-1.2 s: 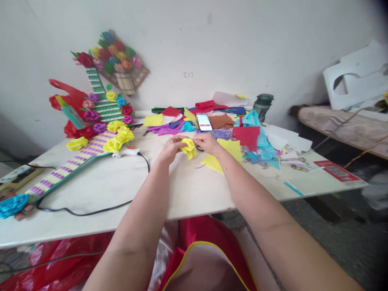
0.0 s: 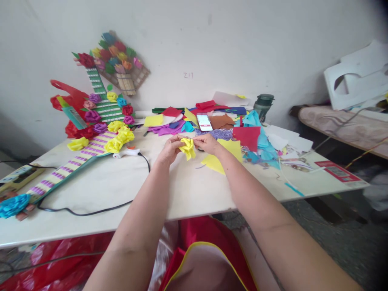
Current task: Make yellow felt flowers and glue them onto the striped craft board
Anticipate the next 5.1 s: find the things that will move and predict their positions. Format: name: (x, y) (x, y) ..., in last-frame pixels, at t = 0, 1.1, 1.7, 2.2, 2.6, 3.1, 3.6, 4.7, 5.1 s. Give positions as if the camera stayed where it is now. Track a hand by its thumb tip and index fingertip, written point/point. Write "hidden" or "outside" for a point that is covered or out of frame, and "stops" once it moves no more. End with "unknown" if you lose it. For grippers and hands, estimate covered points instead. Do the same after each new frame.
yellow felt flower: (189, 148) (189, 148) (189, 147) (190, 146) (189, 144) (185, 140) (186, 139) (193, 141) (194, 144)
thin wooden stick: hidden hidden hidden hidden hidden (197, 136) (197, 131) (199, 128) (200, 130)
left hand: (185, 144)/(186, 139) (186, 144)/(187, 139) (186, 143)/(186, 139) (188, 144)/(187, 138) (187, 142)/(186, 137) (183, 140)/(181, 134) (184, 139)/(180, 130) (190, 145)/(189, 133) (191, 148)/(193, 138)
right hand: (193, 141)/(190, 145) (195, 142)/(188, 140) (195, 139)/(188, 139) (195, 140)/(189, 138) (195, 140)/(192, 138) (197, 139)/(198, 142) (196, 137)/(195, 134) (199, 134)/(200, 136) (197, 134)/(198, 137)

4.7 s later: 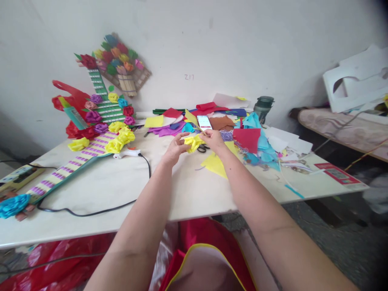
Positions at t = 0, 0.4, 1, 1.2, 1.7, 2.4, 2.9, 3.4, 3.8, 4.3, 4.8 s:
yellow felt flower: (193, 142) (194, 146) (193, 145) (191, 147) (190, 151) (189, 152) (188, 154) (192, 154) stops
thin wooden stick: (200, 129) (200, 131) (199, 133) (198, 134) (197, 135) (196, 137) stops
left hand: (190, 146)/(190, 134) (192, 149)/(194, 139) (189, 145)/(189, 135) (188, 142)/(189, 135) (187, 146)/(190, 140) (188, 146)/(188, 142) (187, 148)/(187, 144) (188, 150)/(188, 147) stops
right hand: (199, 135)/(200, 137) (198, 136)/(198, 138) (198, 137)/(197, 136) (196, 139)/(196, 139) (194, 141)/(194, 141) (193, 142)/(192, 141) (190, 143)/(191, 145) (191, 143)/(190, 143) (191, 143)/(190, 142) stops

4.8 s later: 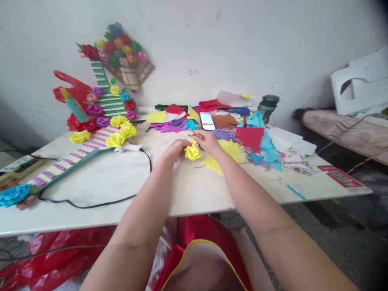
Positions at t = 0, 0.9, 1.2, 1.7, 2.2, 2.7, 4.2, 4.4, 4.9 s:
yellow felt flower: (193, 151) (186, 150) stops

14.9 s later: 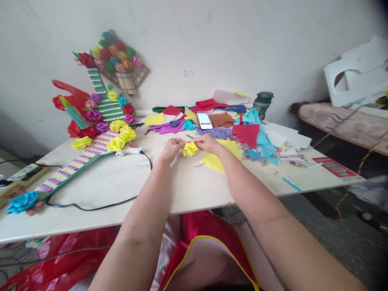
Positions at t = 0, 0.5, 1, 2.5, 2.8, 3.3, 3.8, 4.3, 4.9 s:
yellow felt flower: (190, 149) (190, 148) (189, 148) (189, 146) (188, 146) (184, 144) (180, 142) (180, 140) (190, 149)
thin wooden stick: hidden hidden hidden hidden hidden (189, 137) (191, 138) (198, 136) (197, 130)
left hand: (187, 145)/(187, 145) (186, 145)/(186, 146) (186, 145)/(186, 146) (187, 139)/(186, 144) (183, 134)/(186, 141) (180, 133)/(183, 138) (177, 133)/(180, 135) (175, 132)/(177, 135) (187, 145)/(190, 139)
right hand: (194, 143)/(188, 142) (194, 143)/(188, 141) (194, 143)/(188, 141) (194, 141)/(189, 139) (193, 141)/(188, 139) (194, 141)/(191, 138) (196, 141)/(194, 139) (200, 140)/(199, 140) (197, 136)/(203, 143)

